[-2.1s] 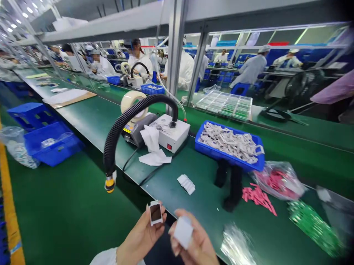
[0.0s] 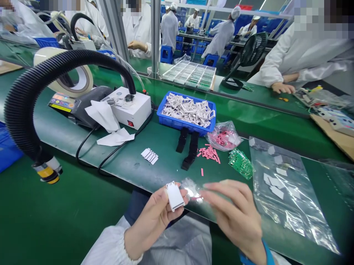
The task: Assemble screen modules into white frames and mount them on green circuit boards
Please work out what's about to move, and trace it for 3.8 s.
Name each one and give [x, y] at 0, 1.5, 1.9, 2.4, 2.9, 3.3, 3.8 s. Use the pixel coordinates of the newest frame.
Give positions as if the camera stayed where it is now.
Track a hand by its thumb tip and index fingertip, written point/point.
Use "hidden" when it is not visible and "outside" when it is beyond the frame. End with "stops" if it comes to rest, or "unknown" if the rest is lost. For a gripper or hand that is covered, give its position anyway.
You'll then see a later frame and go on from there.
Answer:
white frame with screen module: [175, 197] [174, 204] [146, 199] [87, 191] [79, 186] [104, 187] [134, 180]
white backlight plate: [175, 196] [174, 204] [146, 199] hidden hidden hidden hidden
pink connector strip: [196, 197] [187, 203] hidden hidden hidden hidden hidden
left hand: [170, 189]/[178, 184] [167, 206]/[173, 191] [145, 221]/[152, 202] [86, 190]/[90, 183] [72, 189]/[78, 181] [98, 184]/[106, 177] [128, 175]/[135, 170]
right hand: [208, 193]/[200, 192] [186, 217]/[186, 212] [147, 206]/[152, 192] [74, 157]/[82, 151] unknown

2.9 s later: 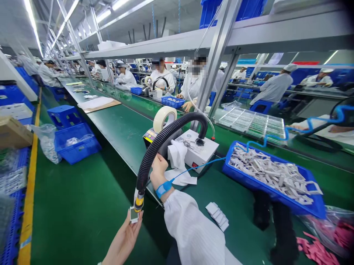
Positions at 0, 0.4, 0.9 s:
white frame with screen module: [134, 214] [169, 238] outside
left hand: [131, 216]/[133, 207] [165, 231]/[169, 223] [233, 257]/[246, 257]

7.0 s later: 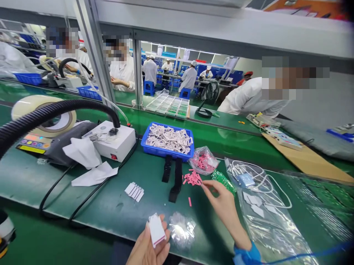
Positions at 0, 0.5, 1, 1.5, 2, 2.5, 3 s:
white frame with screen module: hidden [171, 226] [187, 226] [190, 217] hidden hidden hidden
white backlight plate: hidden [171, 225] [187, 225] [190, 217] hidden hidden hidden
pink connector strip: hidden [173, 238] [191, 237] hidden hidden hidden hidden
green circuit board: hidden hidden [225, 184] [202, 219] [182, 236] [179, 187] [177, 157]
right hand: [203, 185]/[202, 185] [222, 215]/[219, 213] [229, 191]/[232, 191] [211, 222]/[208, 229] [183, 259]/outside unknown

